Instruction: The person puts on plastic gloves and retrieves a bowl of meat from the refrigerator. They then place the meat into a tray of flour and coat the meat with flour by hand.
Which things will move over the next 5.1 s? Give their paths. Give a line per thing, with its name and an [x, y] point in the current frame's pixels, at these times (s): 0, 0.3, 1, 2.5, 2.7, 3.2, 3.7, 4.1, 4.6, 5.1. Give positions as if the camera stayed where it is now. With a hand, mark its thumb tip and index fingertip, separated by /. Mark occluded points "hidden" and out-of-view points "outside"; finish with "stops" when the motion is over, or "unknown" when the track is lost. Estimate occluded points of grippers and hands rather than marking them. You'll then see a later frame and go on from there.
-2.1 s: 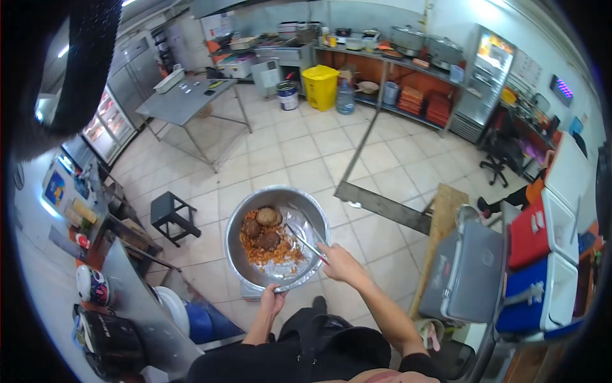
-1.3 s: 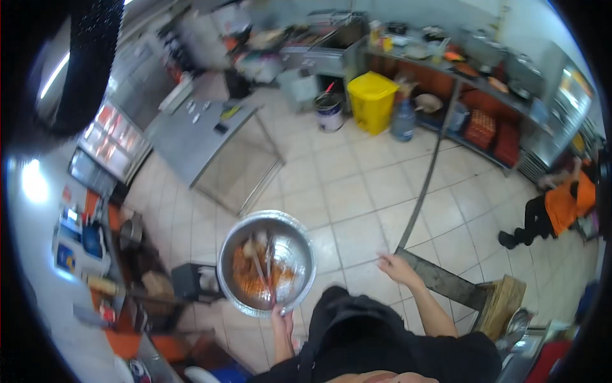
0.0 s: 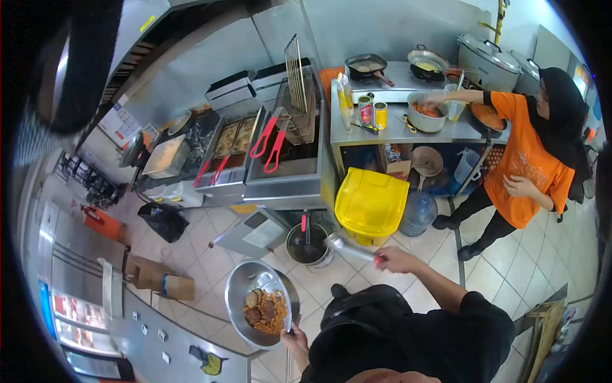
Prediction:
large steel bowl of food: [261, 304] [242, 277] hidden hidden hidden hidden hidden [266, 268] [260, 269] [259, 273]
red-handled metal tongs: [356, 252] [387, 103] [379, 60] [367, 61] [371, 60] [377, 57] [381, 59] [381, 59] [380, 54] [373, 60]
left hand: [285, 325]/[285, 316] [263, 294]/[260, 291] unknown
right hand: [378, 266]/[378, 264] [398, 120]/[405, 117] [391, 61]/[388, 57] [378, 66]/[379, 63] [378, 63]/[382, 65] [386, 57]/[387, 57] [381, 66]/[386, 65] [389, 63]/[391, 65] [387, 56]/[389, 58] [381, 60]/[384, 62]

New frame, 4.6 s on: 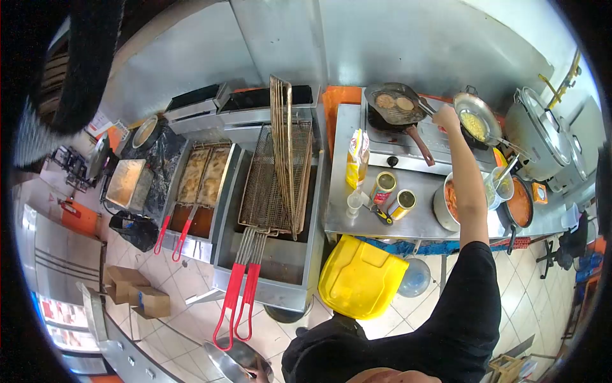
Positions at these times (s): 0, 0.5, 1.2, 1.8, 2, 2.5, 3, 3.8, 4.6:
large steel bowl of food: [238, 362] [237, 363] [236, 365] [229, 360] [220, 358] [176, 358] [146, 312] [111, 235] [153, 128]
red-handled metal tongs: [428, 109] [416, 115] [394, 109] [439, 100] [430, 90] [169, 335] [151, 293] [111, 249] [156, 132]
left hand: [244, 359]/[243, 353] [244, 363]/[242, 357] [244, 373]/[251, 368] [240, 368]/[242, 359] [239, 373]/[237, 367] [193, 380]/[194, 375] [155, 344]/[159, 342] [102, 254]/[105, 253] [140, 142]/[140, 143]
right hand: [438, 118]/[439, 120] [429, 122]/[430, 123] [400, 116]/[403, 113] [438, 105]/[434, 111] [430, 113]/[418, 114] [164, 357]/[164, 350] [142, 306]/[148, 304] [96, 257]/[100, 250] [141, 141]/[144, 142]

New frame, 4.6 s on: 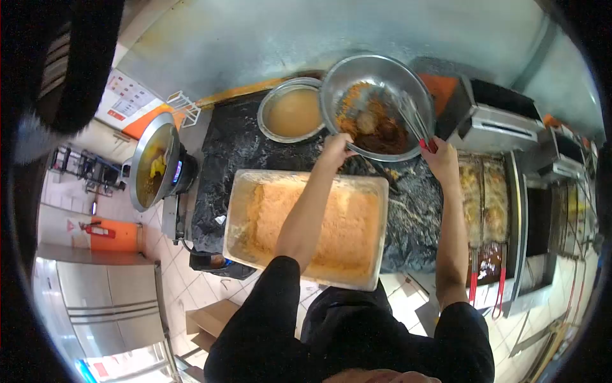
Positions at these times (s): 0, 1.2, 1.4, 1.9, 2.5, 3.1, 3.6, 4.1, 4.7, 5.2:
large steel bowl of food: [377, 107] [393, 112] stops
red-handled metal tongs: [415, 123] [396, 127] [396, 127] [396, 127] [396, 127] [396, 127] [396, 127] [396, 127] hidden hidden
rectangular tray of seasoned flour: [306, 228] [307, 206] [301, 197] stops
clear plastic glove: hidden hidden hidden hidden outside outside outside outside outside [277, 367]
left hand: [350, 136]/[348, 137] [224, 203]/[229, 207] [249, 320]/[259, 316] [327, 360]/[330, 358] outside outside [383, 382]/[383, 380] outside outside/[336, 375] [247, 359]/[232, 348]
right hand: [424, 148]/[433, 150] [377, 223]/[383, 220] [390, 278]/[393, 272] [387, 369]/[387, 366] outside/[422, 379] outside/[394, 382] outside outside outside [307, 375]/[305, 371]

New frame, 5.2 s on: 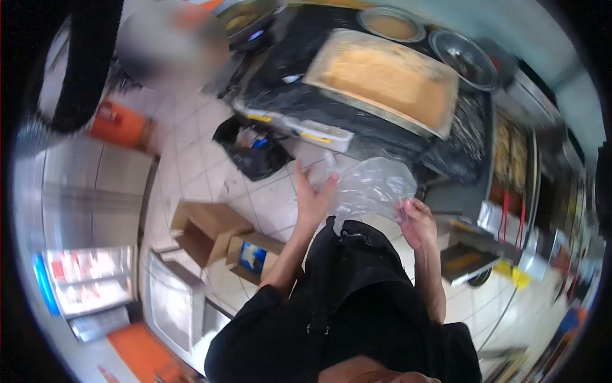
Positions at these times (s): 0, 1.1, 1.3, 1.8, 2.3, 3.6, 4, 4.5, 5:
clear plastic glove: [371, 189] [251, 184] [241, 205] [204, 181] hidden hidden hidden hidden hidden
left hand: [330, 176]/[309, 161] [244, 192]/[245, 194] [247, 187]/[246, 189] [210, 195]/[209, 195] [148, 186]/[149, 189] [92, 210]/[95, 203] [90, 231]/[91, 230] [97, 277]/[97, 277] [98, 307]/[99, 308]
right hand: [406, 204]/[402, 200] [260, 176]/[257, 172] [260, 187]/[258, 192] [205, 169]/[203, 179] [146, 166]/[149, 181] [83, 207]/[84, 219] [67, 222]/[65, 227] [84, 280]/[87, 280] [99, 305]/[100, 304]

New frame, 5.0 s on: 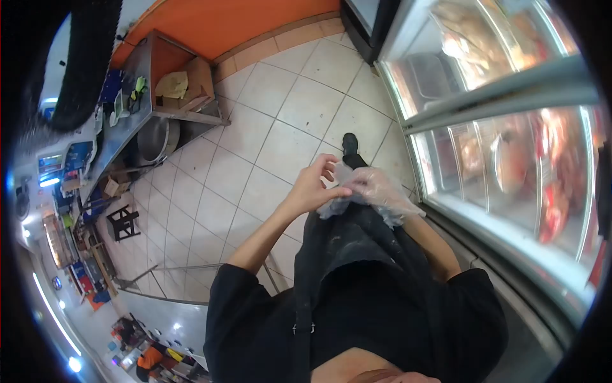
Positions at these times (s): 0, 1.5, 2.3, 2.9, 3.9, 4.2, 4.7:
clear plastic glove: [342, 190] [162, 44] [149, 94] [132, 108] [138, 120] [142, 127] [138, 116]
left hand: [346, 182]/[339, 178] [210, 81]/[215, 87] [160, 76]/[170, 85] [141, 119]/[143, 122] [143, 135]/[143, 132] [141, 140]/[144, 137] [131, 124]/[135, 125]
right hand: [351, 190]/[350, 188] [159, 36]/[156, 39] [137, 97]/[137, 101] [119, 102]/[122, 104] [131, 106]/[133, 109] [132, 98]/[134, 101] [124, 114]/[129, 116]

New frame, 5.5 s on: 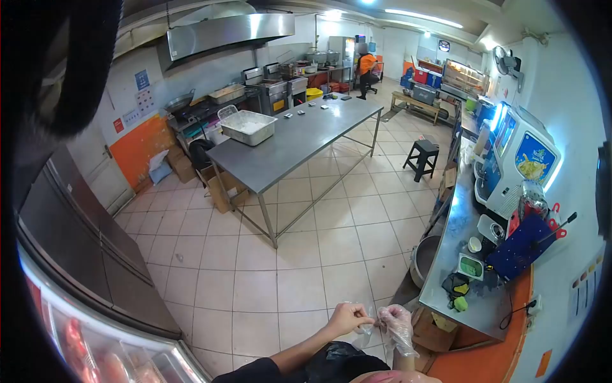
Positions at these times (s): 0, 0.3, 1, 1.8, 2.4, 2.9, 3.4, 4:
clear plastic glove: [369, 326] [364, 322] [335, 306] [223, 244] [253, 226] [267, 220] [268, 206] [256, 196]
left hand: [371, 320]/[366, 319] [364, 315]/[360, 314] [321, 293]/[318, 282] [218, 233]/[219, 232] [237, 210]/[235, 211] [259, 206]/[249, 211] [252, 201]/[247, 204] [243, 196]/[240, 199]
right hand: [382, 312]/[383, 316] [371, 311]/[371, 312] [323, 285]/[317, 284] [224, 231]/[225, 231] [247, 202]/[249, 205] [259, 206]/[264, 208] [278, 202]/[280, 201] [265, 196]/[267, 193]

